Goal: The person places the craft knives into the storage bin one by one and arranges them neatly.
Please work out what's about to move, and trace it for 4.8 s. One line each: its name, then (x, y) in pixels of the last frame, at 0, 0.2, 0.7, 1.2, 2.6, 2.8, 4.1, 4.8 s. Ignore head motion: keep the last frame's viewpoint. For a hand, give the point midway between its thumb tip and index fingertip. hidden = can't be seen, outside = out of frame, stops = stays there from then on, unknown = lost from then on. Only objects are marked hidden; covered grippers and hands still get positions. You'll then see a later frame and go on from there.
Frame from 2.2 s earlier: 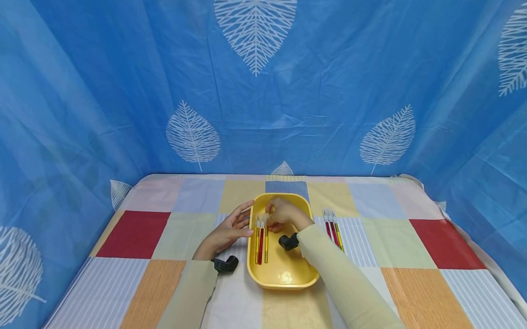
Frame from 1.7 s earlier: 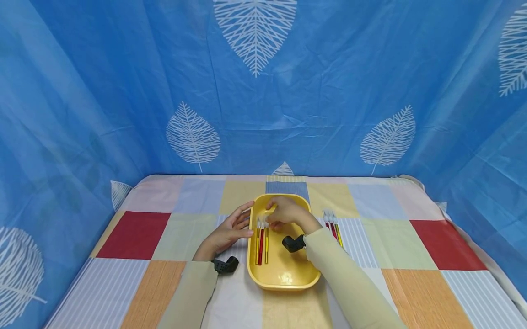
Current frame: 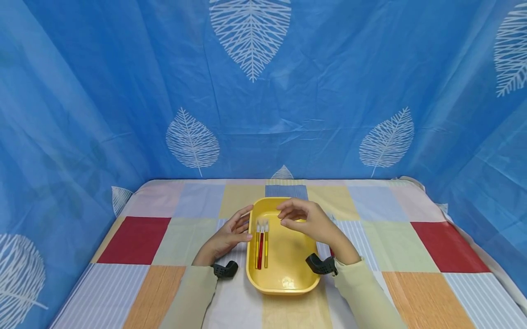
right hand: (281, 217) (285, 218) (296, 214) (309, 210) (335, 205) (335, 206) (338, 217) (335, 220)

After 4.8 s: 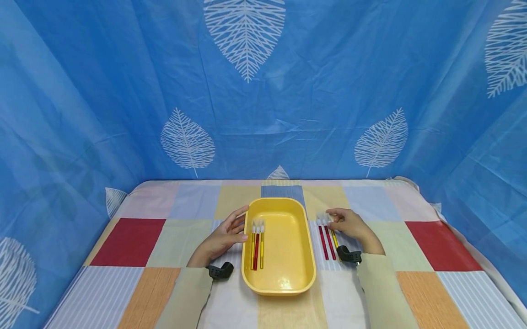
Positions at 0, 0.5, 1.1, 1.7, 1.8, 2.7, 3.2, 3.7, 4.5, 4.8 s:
yellow craft knife: (335, 240) (337, 238) (335, 236) (332, 233) (331, 232) (314, 232) (306, 236) (290, 239) (276, 243) (272, 247)
right hand: (330, 220) (333, 218) (331, 214) (327, 207) (326, 206) (312, 208) (301, 210) (286, 216) (272, 222) (269, 226)

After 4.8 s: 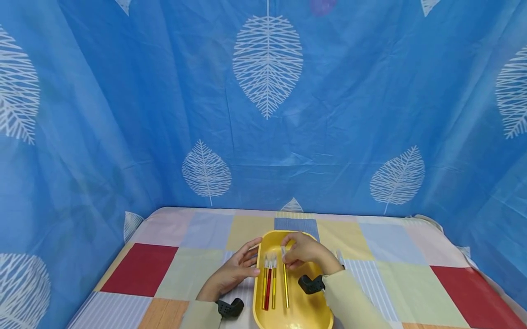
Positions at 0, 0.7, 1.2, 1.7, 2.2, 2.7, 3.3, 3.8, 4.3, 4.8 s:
right hand: (282, 256) (281, 261) (280, 260) (284, 252) (297, 245) (309, 240) (326, 237) (337, 233) (341, 241) (343, 247)

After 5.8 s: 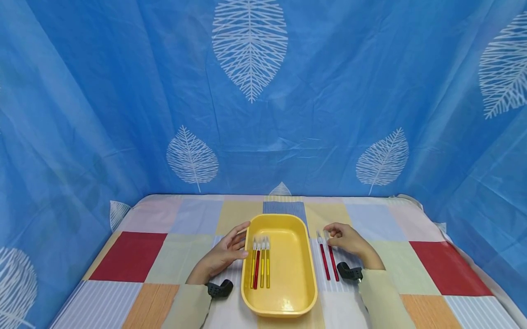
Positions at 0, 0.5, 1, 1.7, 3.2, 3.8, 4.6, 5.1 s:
red craft knife: (333, 257) (333, 254) (332, 247) (322, 244) (300, 249) (286, 249) (276, 255) (274, 260)
right hand: (329, 238) (330, 233) (329, 224) (318, 218) (296, 224) (284, 223) (275, 233) (273, 239)

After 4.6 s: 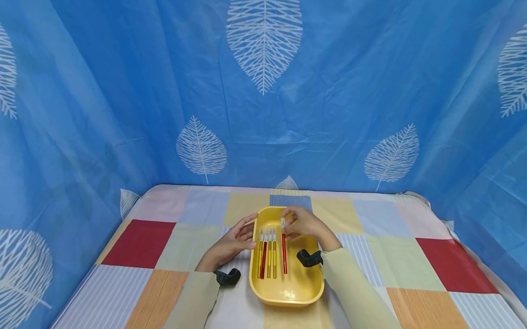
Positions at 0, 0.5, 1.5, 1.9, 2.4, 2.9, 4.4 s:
right hand: (283, 226) (280, 231) (278, 234) (278, 225) (278, 222) (292, 223) (327, 217)

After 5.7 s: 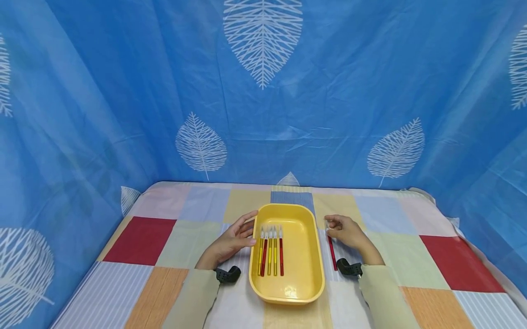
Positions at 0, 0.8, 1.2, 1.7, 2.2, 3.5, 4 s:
red craft knife: (332, 248) (333, 245) (333, 241) (329, 235) (325, 236) (301, 243) (294, 248)
right hand: (328, 227) (330, 221) (329, 216) (327, 211) (323, 211) (299, 218) (291, 226)

